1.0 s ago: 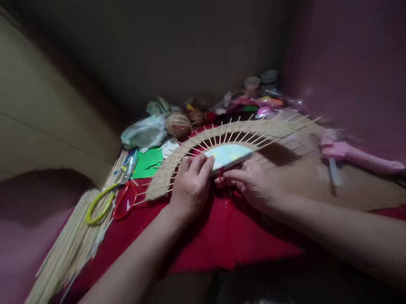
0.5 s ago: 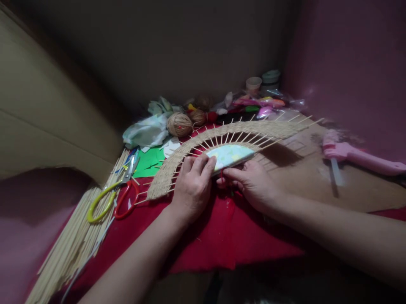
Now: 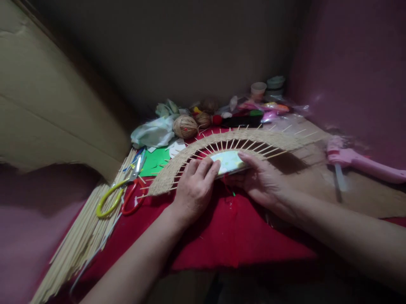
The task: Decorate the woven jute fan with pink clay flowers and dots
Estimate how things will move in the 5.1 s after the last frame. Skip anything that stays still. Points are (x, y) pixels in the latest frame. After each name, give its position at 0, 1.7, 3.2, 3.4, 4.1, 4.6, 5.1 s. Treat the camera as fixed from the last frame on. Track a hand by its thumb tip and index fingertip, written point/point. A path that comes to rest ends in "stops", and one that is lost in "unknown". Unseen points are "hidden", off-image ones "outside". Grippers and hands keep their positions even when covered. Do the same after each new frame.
woven jute fan: (225, 149) (238, 112) (232, 107) (231, 109) (231, 113) stops
red and yellow scissors: (128, 185) (120, 189) (175, 254) (180, 252) (191, 255) (194, 248) (191, 235)
left hand: (213, 175)/(218, 162) (115, 198)/(108, 193) (194, 272)/(219, 235) (200, 273)/(221, 235) (209, 279)/(222, 231) (211, 263)/(211, 233) (203, 253)/(199, 228)
right hand: (237, 156)/(232, 155) (258, 141)/(248, 134) (257, 138)/(254, 138) (256, 140)/(254, 140) (256, 143)/(248, 142) (257, 144)/(249, 142) (255, 144)/(249, 147)

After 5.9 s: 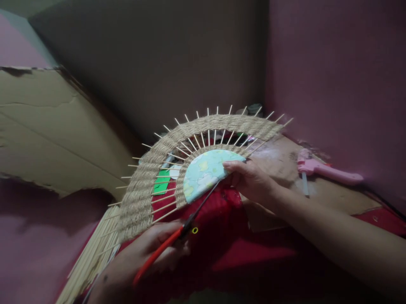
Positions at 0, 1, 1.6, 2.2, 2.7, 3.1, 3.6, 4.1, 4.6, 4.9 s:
woven jute fan: (207, 146) (209, 148) (205, 119) (193, 121) (199, 127) (202, 129) (199, 131) (188, 139) (191, 129) (198, 115)
red and yellow scissors: (183, 230) (187, 232) (164, 207) (158, 196) stops
left hand: (192, 249)/(198, 243) (188, 227)/(201, 216) (163, 215)/(166, 205) (195, 171)/(196, 174) (204, 161)/(207, 163) (211, 173)/(214, 174) (189, 237)/(181, 249) (172, 274)/(173, 260) (212, 200)/(218, 197) (202, 213)/(210, 211)
right hand: (223, 164)/(221, 165) (224, 163)/(221, 162) (223, 137)/(218, 138) (208, 138)/(205, 138) (212, 148)/(207, 149) (214, 149)/(209, 149) (214, 146)/(210, 151) (210, 152)/(204, 154) (210, 150)/(205, 150) (215, 141)/(212, 137)

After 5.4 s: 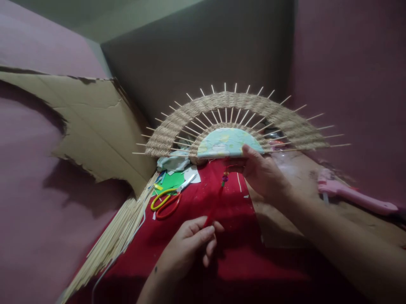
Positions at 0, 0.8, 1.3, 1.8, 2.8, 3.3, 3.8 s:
woven jute fan: (226, 124) (225, 126) (227, 122) (223, 122) (217, 122) (225, 106) hidden
left hand: (217, 226)/(223, 232) (224, 195)/(227, 182) (256, 203)/(260, 200) (188, 260)/(184, 276) (236, 203)/(237, 188) (211, 202)/(215, 195) (227, 196)/(226, 180)
right hand: (243, 145)/(235, 147) (242, 145)/(235, 147) (248, 140)/(234, 140) (246, 143)/(233, 142) (243, 148)/(226, 150) (248, 143)/(248, 141) unknown

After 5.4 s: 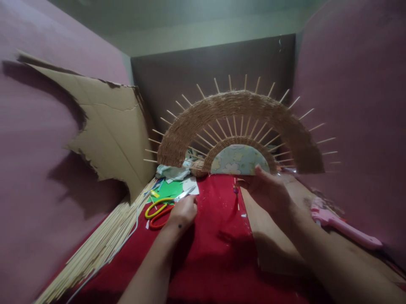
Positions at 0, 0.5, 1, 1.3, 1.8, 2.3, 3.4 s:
woven jute fan: (239, 139) (226, 149) (225, 163) (228, 179) (234, 172) (226, 193) (227, 194)
red and yellow scissors: (167, 207) (167, 207) (167, 207) (167, 207) (166, 196) (164, 190) (164, 190)
right hand: (254, 164)/(245, 156) (241, 175)/(228, 171) (240, 188)/(222, 189) (242, 201)/(235, 200) (250, 193)/(247, 190) (236, 209)/(238, 209) (238, 206)/(233, 208)

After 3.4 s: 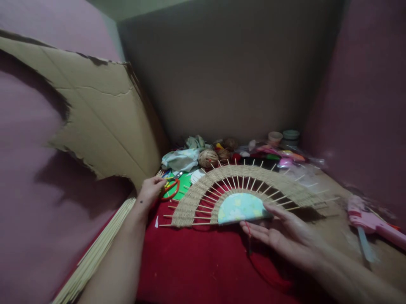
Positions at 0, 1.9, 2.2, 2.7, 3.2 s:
left hand: (168, 182)/(167, 184) (205, 161)/(210, 155) (201, 162)/(211, 154) (197, 159)/(202, 155) (235, 186)/(234, 196)
right hand: (257, 206)/(249, 207) (208, 159)/(209, 157) (214, 153)/(213, 154) (154, 299)/outside (250, 208)/(253, 214)

